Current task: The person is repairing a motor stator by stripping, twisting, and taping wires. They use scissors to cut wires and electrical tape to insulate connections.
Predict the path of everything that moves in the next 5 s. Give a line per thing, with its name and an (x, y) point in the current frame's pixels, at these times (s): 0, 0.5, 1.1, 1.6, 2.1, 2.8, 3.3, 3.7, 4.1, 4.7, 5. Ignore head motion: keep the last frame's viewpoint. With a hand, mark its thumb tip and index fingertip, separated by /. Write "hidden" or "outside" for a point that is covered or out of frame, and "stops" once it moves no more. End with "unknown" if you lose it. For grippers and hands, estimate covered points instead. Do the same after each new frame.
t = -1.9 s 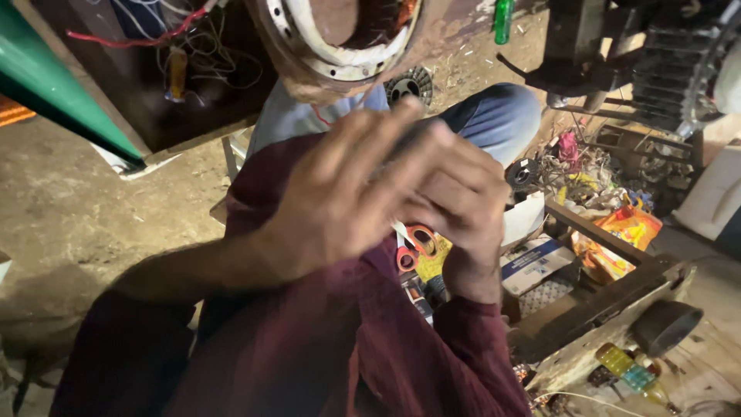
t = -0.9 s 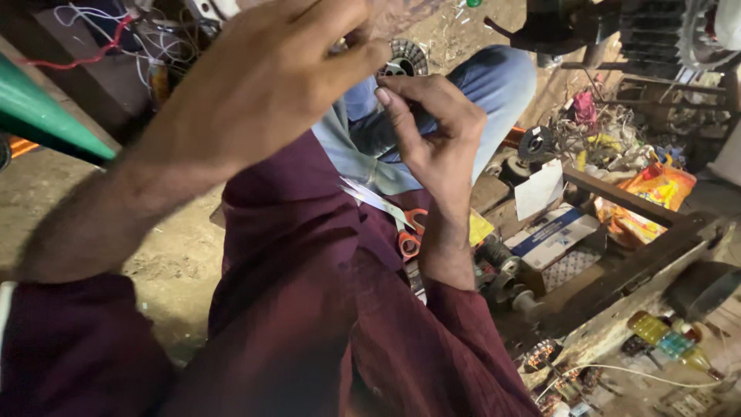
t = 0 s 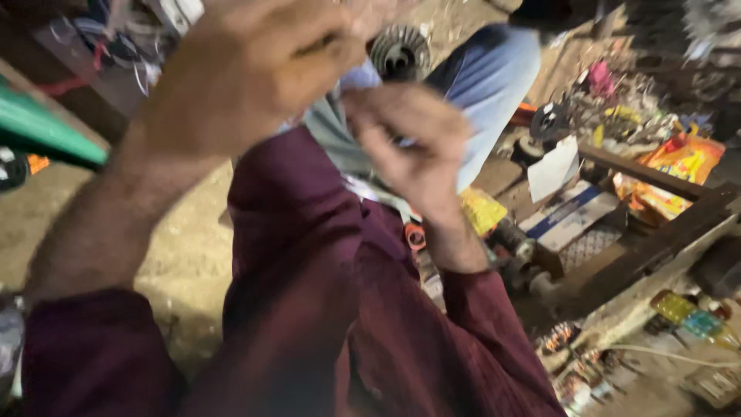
left hand: (335, 66)/(341, 50) (356, 88)/(368, 65) (340, 84)/(351, 68) (345, 89)/(351, 70) (342, 81)/(351, 61) (332, 81)/(339, 67) (336, 80)/(341, 63) (336, 79)/(344, 62) (340, 88)/(354, 71) (336, 77)/(355, 61) (333, 79)/(352, 61)
right hand: (365, 82)/(371, 75) (361, 120)/(366, 95) (383, 109)/(389, 89) (374, 112)/(379, 88) (374, 104)/(380, 78) (368, 112)/(367, 92) (363, 107)/(370, 86) (369, 96)/(376, 77) (354, 112)/(361, 91) (377, 98)/(384, 72) (389, 62)/(429, 14)

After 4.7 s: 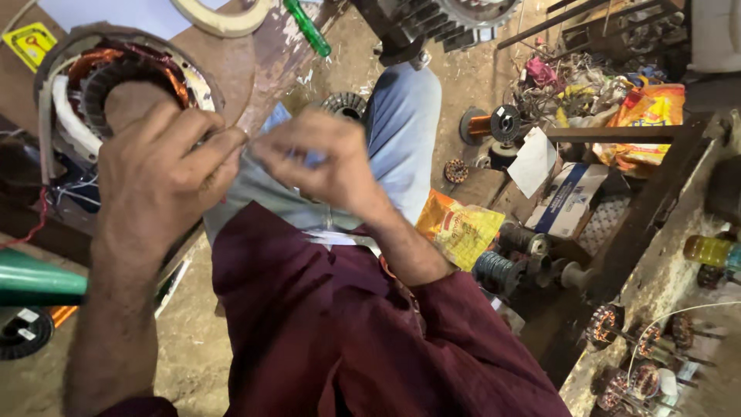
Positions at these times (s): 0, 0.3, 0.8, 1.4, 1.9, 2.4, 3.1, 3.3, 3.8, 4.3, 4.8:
smooth-rimmed motor stator with red leads: (127, 102) (127, 102) (127, 102) (127, 102) (127, 102) (127, 102) (166, 135) (170, 128) (170, 128) (163, 134) (163, 134)
left hand: (231, 153)/(238, 137) (227, 155)/(228, 138) (205, 161)/(200, 153) (203, 151)/(180, 162) (192, 147)/(178, 152) (172, 158)/(171, 154) (129, 208)/(114, 191) (133, 212)/(123, 209) (178, 174)/(166, 171) (189, 174)/(165, 169) (188, 172)/(165, 172)
right hand: (276, 157)/(271, 136) (280, 127)/(287, 85) (249, 144)/(267, 118) (240, 144)/(281, 123) (238, 134)/(279, 116) (239, 109)/(224, 98) (237, 133)/(204, 130) (242, 137)/(208, 129) (241, 132)/(200, 125) (241, 193)/(238, 181) (267, 223)/(256, 224)

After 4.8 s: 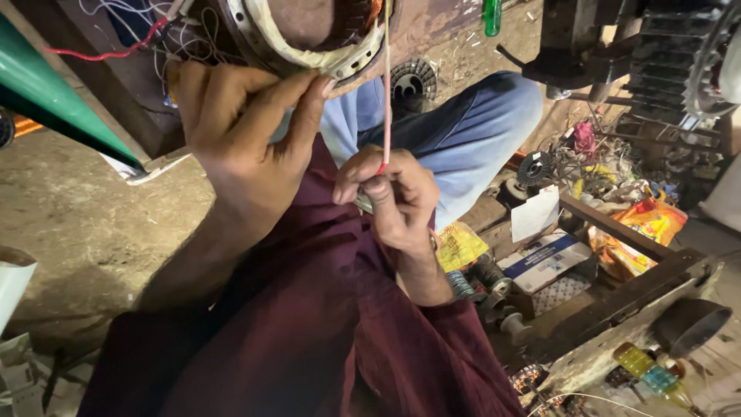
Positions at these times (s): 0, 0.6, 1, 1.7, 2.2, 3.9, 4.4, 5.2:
smooth-rimmed motor stator with red leads: (310, 23) (310, 23) (312, 18) (327, 28) (328, 17) outside hidden hidden
left hand: (327, 81)/(310, 69) (330, 119)/(301, 77) (308, 119)/(284, 80) (250, 80)/(224, 34) (222, 90)/(199, 76) outside outside (333, 198)/(321, 192)
right hand: (370, 178)/(356, 171) (296, 179)/(294, 164) (400, 65)/(380, 40) (383, 48)/(372, 43) (377, 70)/(376, 53) (381, 23)/outside unknown

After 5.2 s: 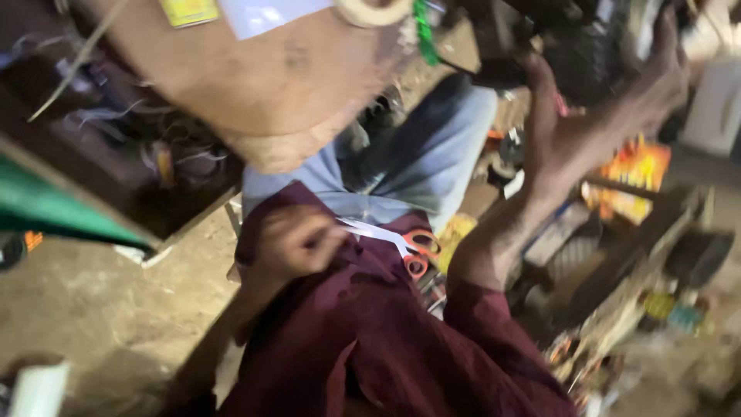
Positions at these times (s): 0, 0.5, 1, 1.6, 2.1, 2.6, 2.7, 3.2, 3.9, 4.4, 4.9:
finned motor stator with copper windings: (614, 46) (614, 46) (589, 58) (294, 56) (277, 44) stops
yellow wire: hidden hidden hidden hidden hidden hidden hidden (265, 165) (153, 191) (140, 170) hidden
left hand: (337, 228)/(325, 225) (373, 212)/(359, 208) (371, 210)/(357, 207) (369, 203)/(357, 201) (364, 202)/(353, 198) (351, 220)/(344, 213) (343, 245)/(340, 234) (284, 187)/(286, 167) (272, 147)/(295, 127) (293, 145)/(305, 123) (302, 141)/(310, 123)
right hand: (548, 68)/(692, 61) (585, 73)/(703, 79) (522, 124)/(637, 115) (371, 102)/(373, 61) unknown

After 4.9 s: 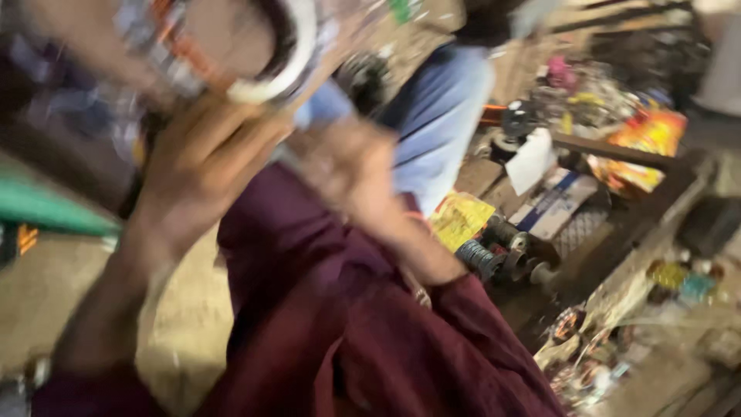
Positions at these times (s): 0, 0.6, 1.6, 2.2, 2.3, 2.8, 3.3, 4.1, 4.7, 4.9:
right hand: (302, 137)/(303, 129) (319, 162)/(316, 139) (314, 171)/(311, 154) (312, 163)/(314, 152) (315, 161)/(316, 146) (318, 160)/(316, 144) (319, 166)/(317, 145) (319, 166)/(316, 142) (319, 161)/(317, 144) (316, 161)/(314, 145)

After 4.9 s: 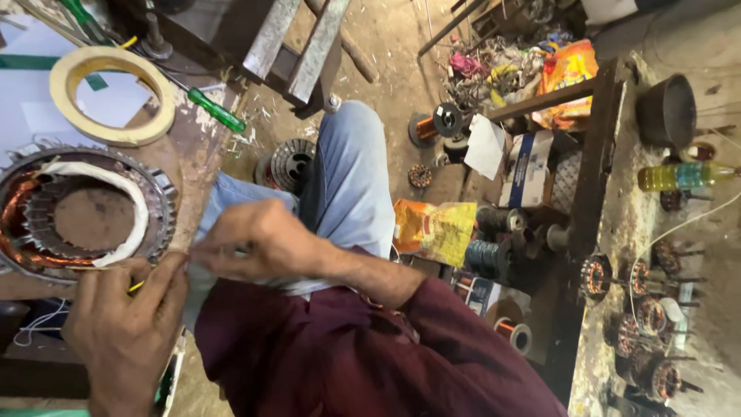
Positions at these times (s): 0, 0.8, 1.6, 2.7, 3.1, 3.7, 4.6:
yellow wire: (137, 286) (136, 283) (130, 317) (126, 327) (144, 312) (84, 375) (87, 380)
left hand: (180, 269)/(177, 256) (181, 263)/(176, 252) (142, 313)/(127, 302) (134, 331)/(136, 325) (134, 324)/(138, 324) (126, 317)/(111, 321) (127, 306)/(125, 312)
right hand: (209, 271)/(200, 260) (211, 263)/(201, 250) (173, 300)/(138, 272) (170, 303)/(152, 291) (164, 297)/(159, 279) (164, 283)/(188, 266) (166, 277)/(187, 260)

